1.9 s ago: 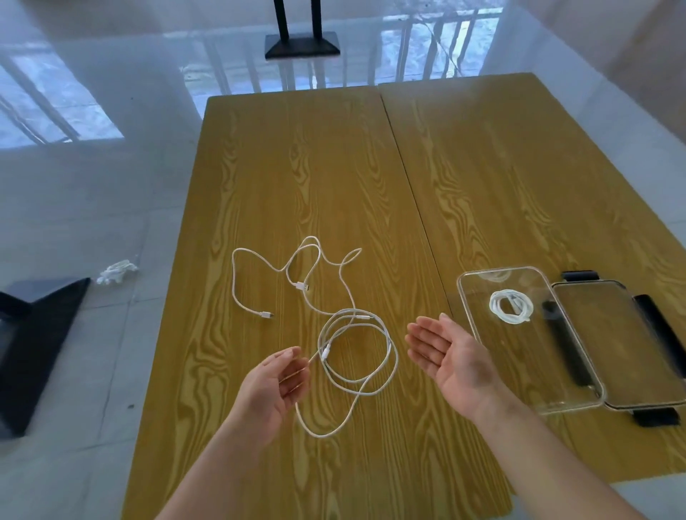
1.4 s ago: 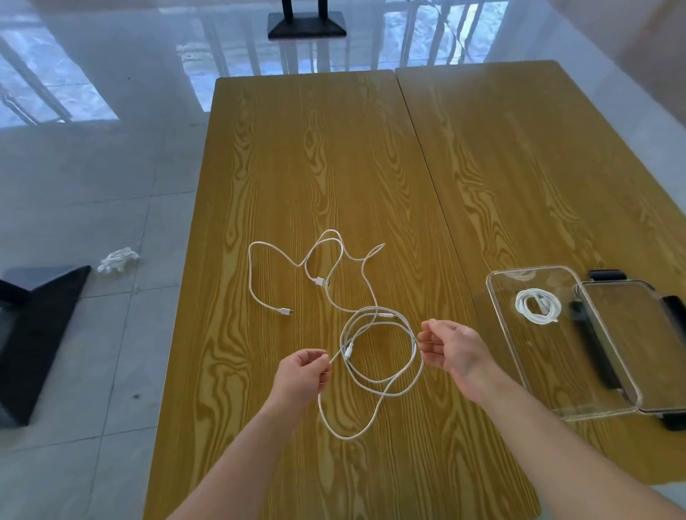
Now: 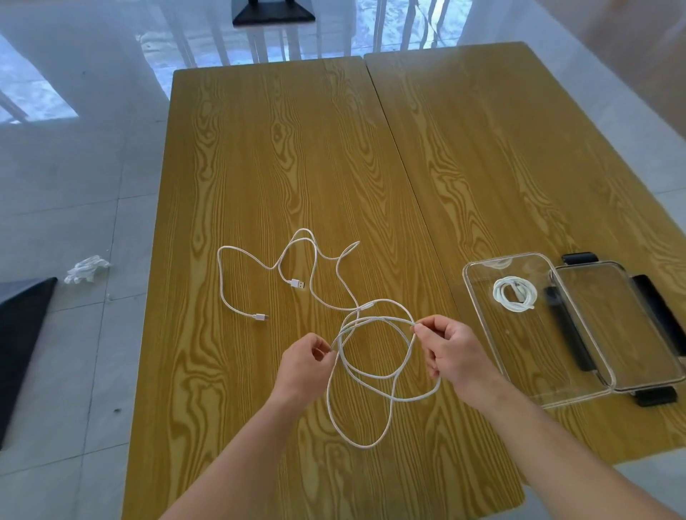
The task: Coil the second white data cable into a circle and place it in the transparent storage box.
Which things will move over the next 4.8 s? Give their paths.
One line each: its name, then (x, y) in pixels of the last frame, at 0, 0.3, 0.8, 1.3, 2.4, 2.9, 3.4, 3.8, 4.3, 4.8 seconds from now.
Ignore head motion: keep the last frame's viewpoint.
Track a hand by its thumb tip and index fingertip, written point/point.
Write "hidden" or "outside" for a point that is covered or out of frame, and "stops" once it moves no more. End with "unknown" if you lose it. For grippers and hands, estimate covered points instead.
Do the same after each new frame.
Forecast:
grayish-white data cable: (388, 348) (390, 347) (414, 388) (369, 388) (279, 340) (274, 336) (255, 336) (261, 331) (258, 300) (254, 350)
left hand: (331, 349)/(330, 353) (353, 337)/(348, 317) (296, 337)/(302, 335) (290, 310)/(290, 294) (254, 201)/(296, 207) (209, 187)/(260, 211) (194, 202)/(248, 226) (209, 222)/(253, 244) (159, 230)/(203, 244) (143, 208)/(191, 226)
right hand: (416, 328)/(410, 337) (402, 319)/(396, 328) (466, 289)/(458, 293) (409, 268)/(397, 276) (283, 343)/(285, 361) (328, 383)/(306, 394) (337, 325)/(337, 334) (347, 293)/(340, 300) (316, 276)/(346, 292) (266, 367)/(270, 393)

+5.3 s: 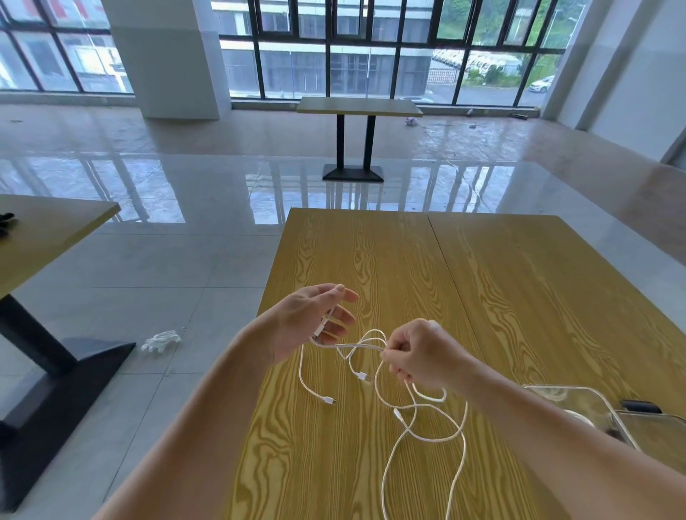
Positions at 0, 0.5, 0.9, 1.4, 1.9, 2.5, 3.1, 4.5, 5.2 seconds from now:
grayish-white data cable: (370, 347) (389, 311) (375, 326) (371, 317) (353, 330) (332, 307) (342, 302) (356, 287) (331, 305)
left hand: (340, 289)/(358, 302) (346, 281)/(363, 293) (352, 264)/(379, 287) (355, 261)/(385, 281) (316, 244)/(341, 257) (341, 228)/(365, 234) (339, 246)/(361, 250) (352, 254)/(358, 275) (317, 235)/(336, 253)
right hand: (385, 354)/(391, 368) (388, 311)/(386, 321) (369, 311)/(356, 300) (367, 313)/(364, 311) (365, 349)/(350, 356) (381, 346)/(392, 360) (396, 310)/(398, 317) (343, 309)/(329, 291) (355, 352)/(347, 364)

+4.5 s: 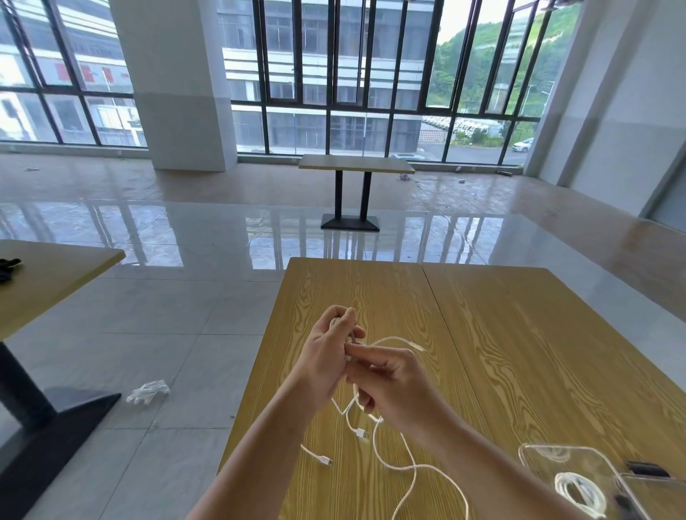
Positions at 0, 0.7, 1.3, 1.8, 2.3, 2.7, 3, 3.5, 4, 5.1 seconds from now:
grayish-white data cable: (356, 343) (332, 360) (334, 357) (345, 352) (347, 348) (343, 353) (342, 358) (337, 344) (328, 337) (346, 348)
left hand: (352, 311)/(358, 331) (321, 293)/(337, 310) (334, 295)/(349, 315) (336, 308)/(346, 323) (338, 311)/(357, 319) (339, 302)/(357, 328) (352, 318)/(356, 334) (338, 320)/(350, 326) (336, 312)/(345, 316) (340, 304)/(359, 324)
right hand: (344, 364)/(331, 348) (355, 408)/(346, 420) (378, 376)/(377, 379) (392, 347)/(394, 360) (369, 343)/(348, 325) (348, 357)/(332, 340) (354, 369)/(334, 349) (352, 377)/(341, 373) (389, 397)/(393, 412) (355, 352)/(333, 336)

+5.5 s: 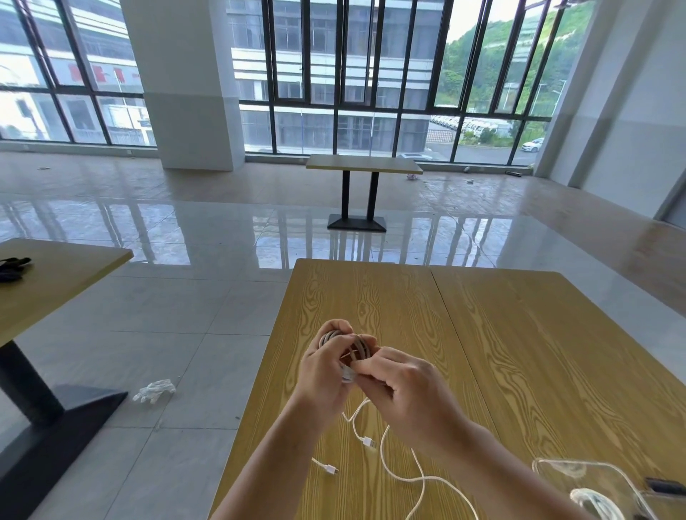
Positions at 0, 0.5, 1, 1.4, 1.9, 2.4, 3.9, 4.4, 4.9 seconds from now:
grayish-white data cable: (347, 355) (339, 346) (350, 344) (366, 355) (362, 370) (360, 380) (375, 370) (380, 372) (394, 371)
left hand: (354, 343)/(353, 336) (341, 326)/(343, 319) (350, 326)/(353, 321) (367, 337)/(371, 333) (369, 351)/(374, 347) (370, 356)/(379, 357) (364, 360)/(376, 379) (369, 367)/(389, 383) (387, 395)/(398, 385)
right hand: (356, 368)/(348, 369) (386, 372)/(383, 381) (383, 364)/(376, 358) (385, 377)/(379, 361) (377, 402)/(369, 380) (377, 405)/(361, 382) (382, 354)/(384, 348) (391, 359)/(400, 363) (401, 359)/(410, 365)

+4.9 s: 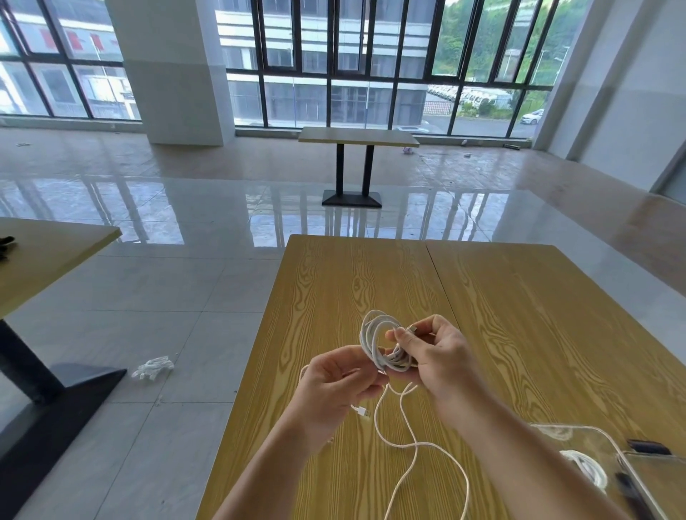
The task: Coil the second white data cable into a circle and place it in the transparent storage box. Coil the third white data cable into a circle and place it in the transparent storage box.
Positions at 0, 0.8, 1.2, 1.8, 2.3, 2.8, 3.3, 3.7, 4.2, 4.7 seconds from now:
grayish-white data cable: (386, 342) (398, 341) (401, 363) (467, 400) (557, 450) (612, 495) outside outside outside outside
left hand: (378, 366)/(390, 356) (366, 353)/(372, 345) (391, 362)/(385, 345) (454, 394)/(454, 380) (549, 441)/(545, 430) (611, 472)/(605, 469) (602, 498)/(601, 499) (600, 505)/(593, 501) (602, 479)/(604, 481) (478, 449)/(485, 451)
right hand: (394, 330)/(403, 336) (408, 336)/(420, 340) (413, 356)/(414, 341) (494, 395)/(485, 385) (589, 453)/(579, 445) (645, 513)/(639, 505) outside outside outside (616, 484)/(594, 480)

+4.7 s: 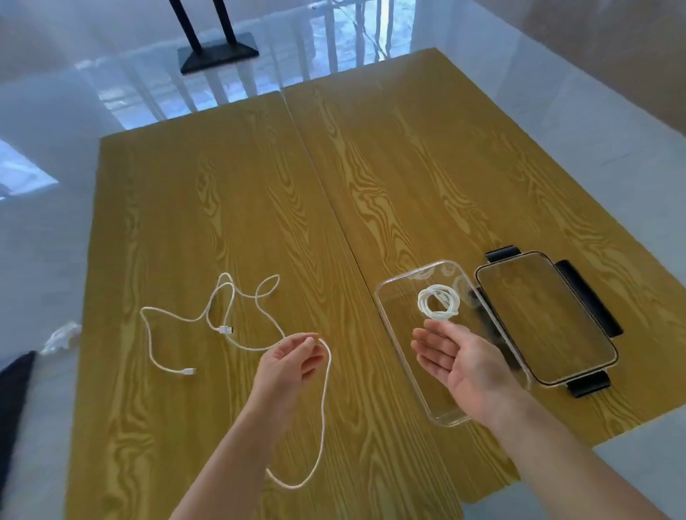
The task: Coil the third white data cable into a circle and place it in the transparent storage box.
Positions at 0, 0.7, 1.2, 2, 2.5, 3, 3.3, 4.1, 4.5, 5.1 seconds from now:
white data cable: (249, 345) (249, 345) (249, 345) (223, 318) (192, 323) (158, 337) (124, 357) (115, 415) (106, 421) (68, 415)
left hand: (311, 342)/(321, 339) (155, 402)/(164, 396) (171, 325)/(175, 327) (167, 312)/(172, 313) (136, 320)/(147, 311) (70, 323)/(79, 312) (17, 339)/(5, 319) outside/(33, 238) outside/(43, 235) outside
right hand: (441, 325)/(424, 327) (264, 324)/(255, 331) (222, 313)/(240, 307) (199, 292)/(189, 294) (166, 287)/(142, 294) (164, 294)/(141, 297) (147, 292)/(108, 299) (30, 340)/outside (64, 393)/(53, 436) (160, 411)/(197, 406)

